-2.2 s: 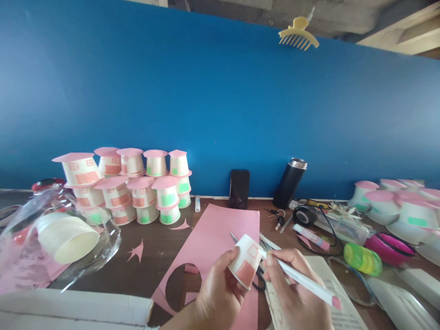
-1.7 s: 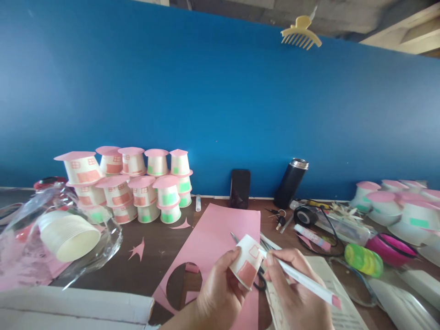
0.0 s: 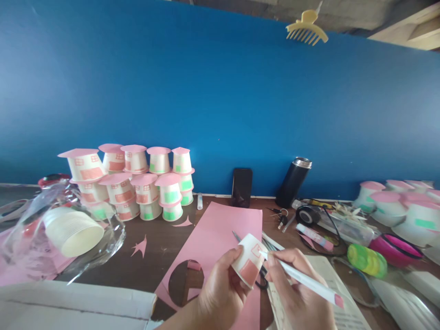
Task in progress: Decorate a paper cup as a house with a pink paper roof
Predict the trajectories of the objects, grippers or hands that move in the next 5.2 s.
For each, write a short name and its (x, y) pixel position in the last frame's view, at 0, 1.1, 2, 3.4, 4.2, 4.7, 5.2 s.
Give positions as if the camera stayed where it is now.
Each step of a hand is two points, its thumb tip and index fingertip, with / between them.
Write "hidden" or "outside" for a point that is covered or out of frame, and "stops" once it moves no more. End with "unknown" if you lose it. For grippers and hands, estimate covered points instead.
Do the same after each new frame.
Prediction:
white paper cup with pink door and windows: (249, 260) (249, 260) (249, 260) (258, 265) (251, 262) stops
white marker with pink end: (304, 279) (300, 282) (312, 278) (285, 251) (317, 265) (314, 280) (307, 273)
left hand: (241, 248)/(243, 248) (240, 248)/(242, 250) (240, 247)/(242, 248) (249, 252)/(258, 247) (251, 257)/(252, 260) (248, 257)/(249, 254) (252, 257)/(254, 252)
right hand: (270, 260)/(272, 264) (268, 263)/(268, 267) (288, 248)/(284, 234) (270, 241)/(267, 228) (302, 245)/(292, 225) (284, 255)/(285, 252) (276, 256)/(279, 262)

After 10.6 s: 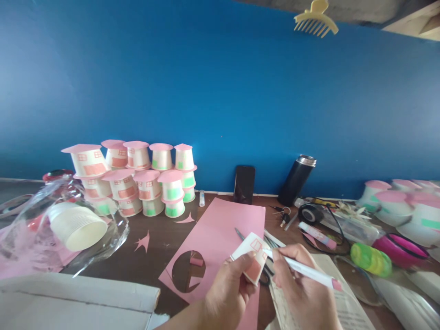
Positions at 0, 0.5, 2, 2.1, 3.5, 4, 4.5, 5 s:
white marker with pink end: (304, 270) (303, 270) (316, 272) (315, 274) (304, 270) stops
left hand: (253, 253)/(253, 254) (252, 252)/(254, 251) (256, 254)/(259, 258) (258, 253)/(262, 259) (263, 258)/(266, 265) (264, 257)/(266, 268) (263, 256)/(264, 266) (261, 257)/(264, 262)
right hand: (275, 253)/(276, 263) (274, 255)/(276, 263) (284, 253)/(284, 254) (282, 254)/(282, 257) (273, 254)/(275, 262) stops

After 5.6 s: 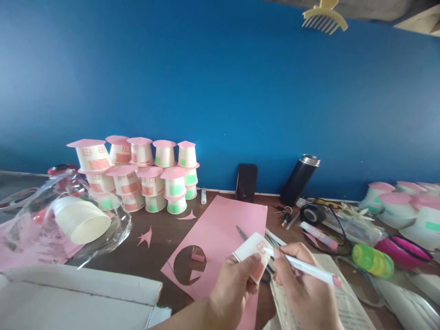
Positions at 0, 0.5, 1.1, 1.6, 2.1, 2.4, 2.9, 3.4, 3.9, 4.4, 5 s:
white paper cup with pink door and windows: (254, 256) (253, 256) (252, 255) (253, 255) (253, 254) (252, 249) (253, 246) (261, 246) (267, 240) (264, 239) (253, 234)
white marker with pink end: (304, 267) (303, 267) (303, 266) (304, 267) (316, 273) (312, 264) (283, 254) (286, 252) (295, 250) (292, 252) (290, 247)
left hand: (262, 252)/(264, 259) (261, 251)/(260, 262) (258, 251)/(259, 260) (256, 251)/(258, 258) (258, 252)/(258, 256) (256, 245)/(257, 247) (251, 245)/(261, 239) (257, 247)/(268, 248) (257, 252)/(257, 254) (248, 250)/(250, 253) (244, 247)/(244, 246)
right hand: (275, 253)/(277, 263) (275, 251)/(277, 261) (275, 252)/(277, 263) (274, 252)/(277, 262) (282, 251)/(282, 252) (293, 242)/(287, 231) (266, 246)/(269, 229) (269, 244)/(270, 229) (278, 242)/(283, 225) (271, 246)/(282, 223) (280, 235)/(276, 230)

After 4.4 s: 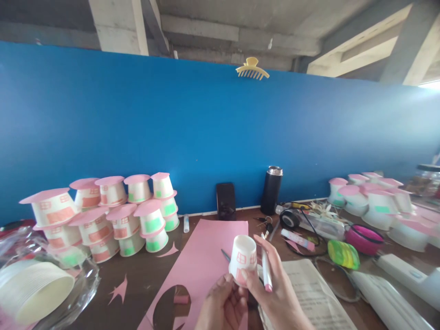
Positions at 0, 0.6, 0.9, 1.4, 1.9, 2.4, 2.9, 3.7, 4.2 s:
white paper cup with pink door and windows: (243, 259) (234, 255) (236, 256) (240, 256) (241, 254) (235, 254) (235, 255) (243, 265) (243, 259)
white marker with pink end: (266, 267) (267, 262) (267, 265) (268, 267) (267, 265) (270, 259) (269, 253) stops
left hand: (232, 275)/(235, 278) (228, 272)/(227, 272) (228, 271)/(229, 273) (229, 269)/(229, 271) (228, 267)/(234, 269) (223, 266)/(223, 264) (223, 268)/(222, 267) (225, 268)/(228, 272) (245, 278)/(247, 281)
right hand: (247, 266)/(256, 238) (255, 252)/(254, 246) (252, 255)/(249, 252) (252, 255)/(251, 252) (252, 255)/(253, 249) (259, 256)/(260, 239) (264, 265)/(260, 239) (257, 256)/(252, 240) (256, 249)/(258, 238)

